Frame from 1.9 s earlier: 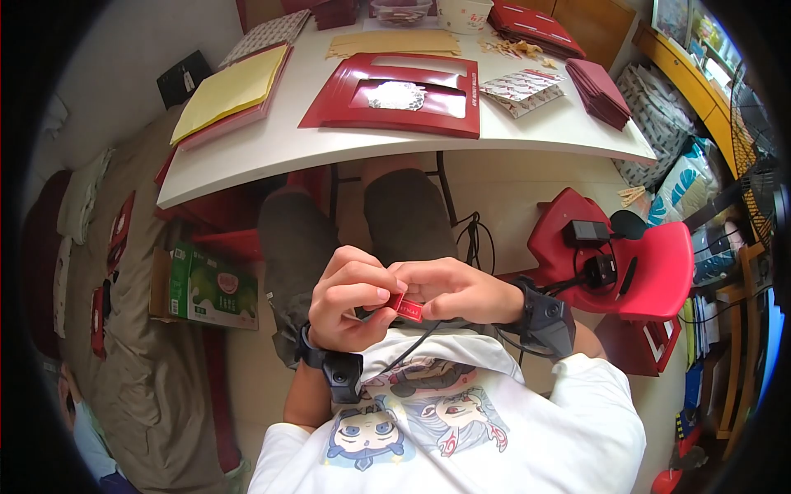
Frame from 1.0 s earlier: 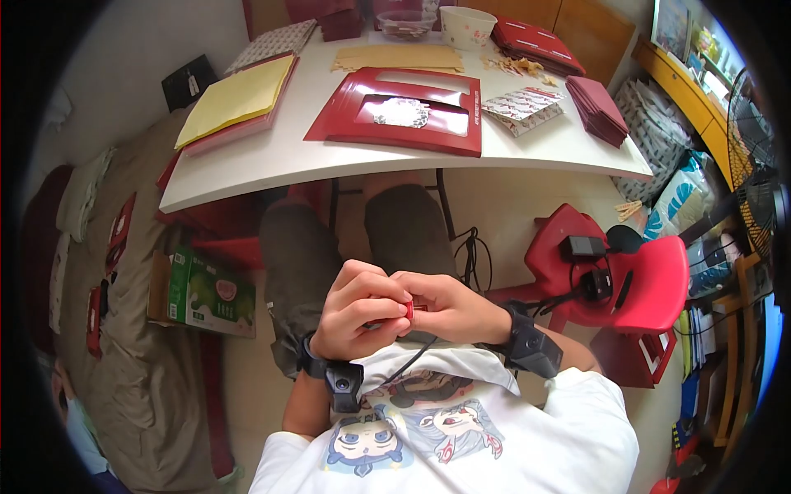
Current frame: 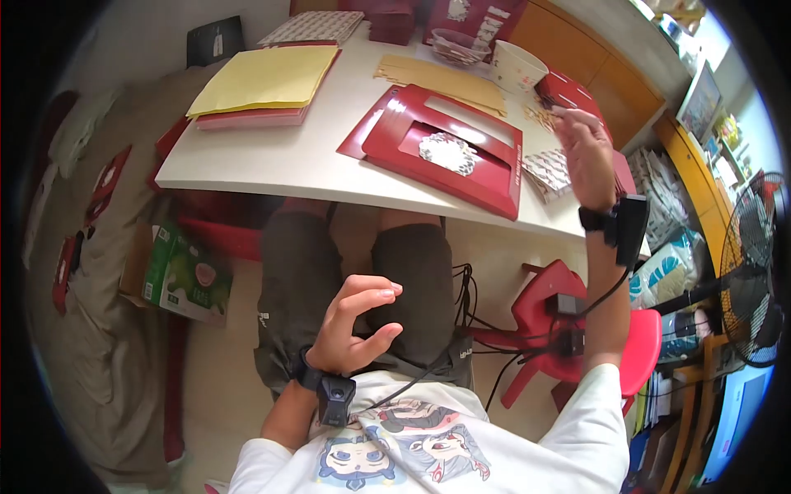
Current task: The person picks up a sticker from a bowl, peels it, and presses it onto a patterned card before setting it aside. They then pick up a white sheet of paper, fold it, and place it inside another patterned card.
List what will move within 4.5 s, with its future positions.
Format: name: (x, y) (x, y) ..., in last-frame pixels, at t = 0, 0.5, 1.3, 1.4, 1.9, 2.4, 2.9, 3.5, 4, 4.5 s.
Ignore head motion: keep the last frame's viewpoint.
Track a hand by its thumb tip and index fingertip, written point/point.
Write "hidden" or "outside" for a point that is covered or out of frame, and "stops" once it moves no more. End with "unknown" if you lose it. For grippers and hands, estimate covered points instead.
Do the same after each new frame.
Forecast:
small red label with white back: (562, 112) (569, 55) (546, 44) (544, 45) (535, 48) (464, 85) (309, 203) (271, 215) (263, 221) (242, 219)
left hand: (400, 325)/(387, 294) (354, 256)/(344, 233) (344, 243)/(340, 229) (343, 245)/(340, 232) (342, 240)/(339, 227) (324, 225)/(324, 214) (325, 242)/(337, 230) (296, 204)/(304, 199) (278, 204)/(285, 212) (260, 199)/(271, 205)
right hand: (573, 121)/(569, 111) (564, 49)/(562, 48) (541, 38)/(539, 40) (539, 40)/(537, 43) (531, 41)/(530, 45) (414, 14)/(402, 7) (332, 196)/(312, 190) (304, 146)/(298, 139) (322, 35)/(325, 27) (333, 38)/(334, 39)

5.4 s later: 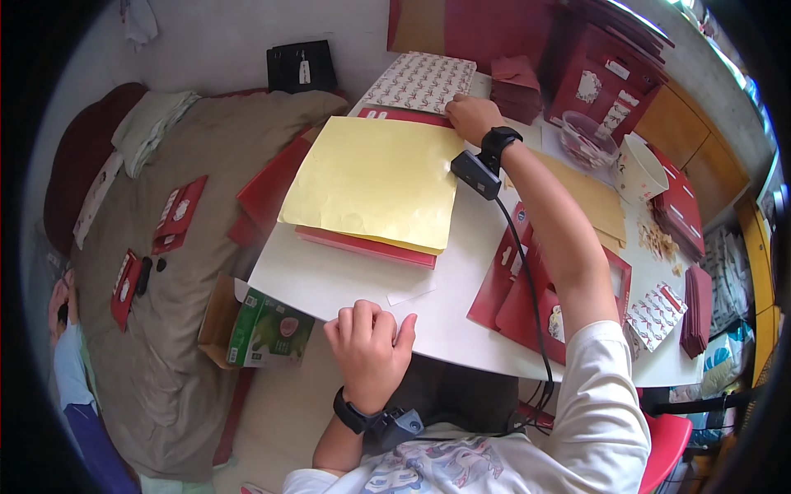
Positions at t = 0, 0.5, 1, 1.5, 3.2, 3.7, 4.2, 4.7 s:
ribbon-patterned card sheet with white back: (420, 82) (420, 82) (423, 75) (431, 14) (469, 345) (423, 324) (474, 383) (467, 408)
left hand: (406, 321)/(390, 335) (412, 359)/(407, 351) (398, 369)/(399, 362) (418, 387)/(415, 383) (445, 479)/(443, 454) (475, 491)/(481, 469) (473, 482)/(479, 466) (454, 490)/(470, 478)
right hand: (453, 113)/(455, 114) (454, 111)/(449, 105) (463, 103)/(457, 96) (549, 16)/(565, 18) outside outside/(521, 489) (565, 485)/(586, 478) outside/(568, 492)

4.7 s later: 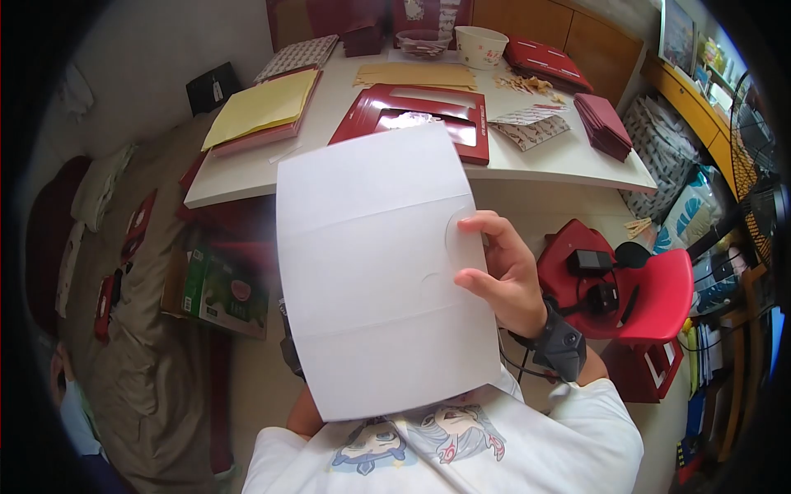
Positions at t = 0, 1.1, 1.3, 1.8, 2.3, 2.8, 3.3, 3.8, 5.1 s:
ribbon-patterned card sheet with white back: (386, 272) (409, 249) (412, 246) (416, 236) (414, 232) (409, 211) (406, 203) (406, 199) (451, 194)
left hand: (333, 278)/(348, 261) (350, 286)/(326, 273) (350, 290)/(332, 273) (368, 302)/(350, 282) (364, 300)/(351, 292) (361, 307)/(326, 286) (355, 293)/(292, 259) (357, 276)/(291, 239) (384, 302)/(325, 235)
right hand: (461, 272)/(463, 225) (523, 297)/(484, 265) (502, 297)/(486, 271) (488, 293)/(490, 268) (496, 278)/(503, 271) (491, 264)/(519, 201) (493, 263)/(497, 210) (492, 271)/(472, 240) (472, 265)/(454, 262)

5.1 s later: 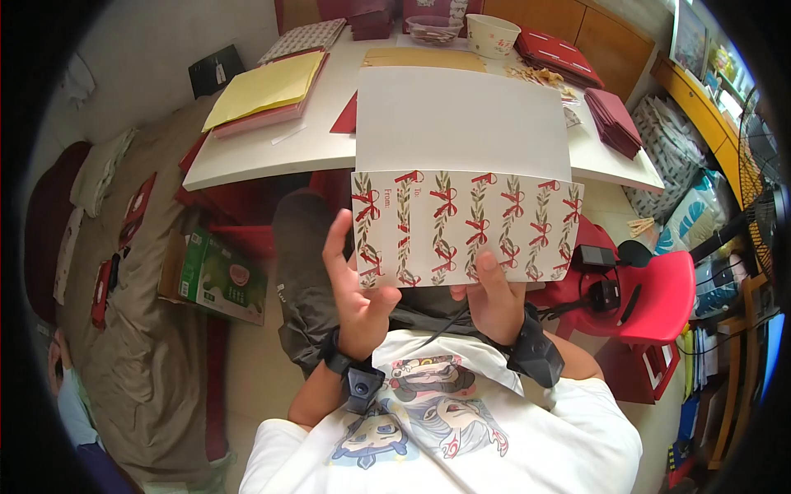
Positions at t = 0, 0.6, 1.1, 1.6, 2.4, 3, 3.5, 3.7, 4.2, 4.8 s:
ribbon-patterned card sheet with white back: (465, 180) (448, 205) (435, 198) (414, 190) (426, 186) (416, 193) (394, 211) (386, 207) (392, 213) (398, 212)
left hand: (391, 291)/(329, 219) (405, 301)/(428, 282) (400, 277)/(424, 279) (383, 267)/(402, 271) (363, 279)/(413, 267) (408, 331)/(448, 295) (416, 303)/(431, 280) (416, 298)/(434, 279) (420, 301)/(441, 278) (424, 312)/(437, 288)
right hand: (483, 255)/(464, 251) (461, 296)/(439, 296) (453, 285)/(434, 275) (488, 265)/(468, 245) (506, 251)/(483, 250) (504, 266)/(474, 249) (464, 293)/(443, 281) (459, 298)/(438, 277) (445, 314)/(433, 277) (449, 307)/(429, 277)

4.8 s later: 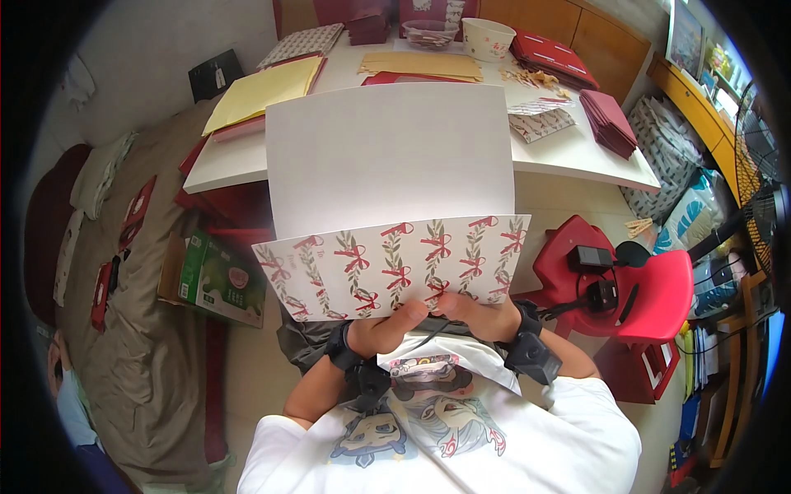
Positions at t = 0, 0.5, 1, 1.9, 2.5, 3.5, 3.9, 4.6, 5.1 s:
ribbon-patterned card sheet with white back: (392, 212) (398, 212) (403, 213) (419, 211) (438, 197) (455, 205) (470, 213) (467, 211) (436, 197)
left hand: (417, 309)/(431, 286) (376, 320)/(418, 300) (390, 291)/(423, 305) (407, 304)/(424, 295) (339, 287)/(376, 255) (385, 287)/(393, 248) (397, 303)/(411, 269) (354, 294)/(379, 259) (337, 286)/(364, 260)
right hand: (441, 304)/(422, 275) (449, 307)/(427, 282) (438, 320)/(419, 293) (433, 313)/(418, 290) (446, 304)/(434, 277) (415, 323)/(403, 303) (426, 318)/(409, 306) (431, 311)/(415, 302) (448, 312)/(418, 299)

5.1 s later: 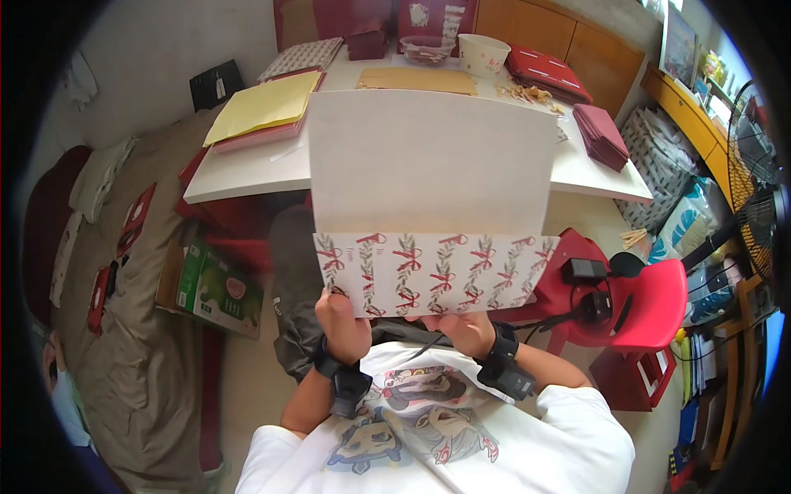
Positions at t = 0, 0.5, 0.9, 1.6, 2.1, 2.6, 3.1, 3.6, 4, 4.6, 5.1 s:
ribbon-patterned card sheet with white back: (430, 212) (394, 201) (401, 216) (345, 245) (404, 261) (414, 321) (444, 377) (461, 369) (469, 332) (462, 324) (453, 319)
left hand: (335, 297)/(361, 272) (334, 293)/(338, 270) (312, 337)/(328, 277) (343, 327)/(336, 294) (354, 353)/(353, 294) (352, 348)/(361, 319) (388, 388)/(402, 348) (403, 358)/(423, 364) (417, 334)/(419, 340) (445, 329)/(438, 326) (448, 321)/(440, 316)
right hand: (441, 323)/(413, 311) (464, 292)/(439, 281) (468, 303)/(446, 281) (444, 334)/(422, 317) (483, 302)/(483, 270) (493, 321)/(490, 298) (519, 350)/(510, 318) (513, 327)/(508, 315) (546, 284)/(508, 255) (498, 300)/(490, 292) (466, 314)/(474, 307)

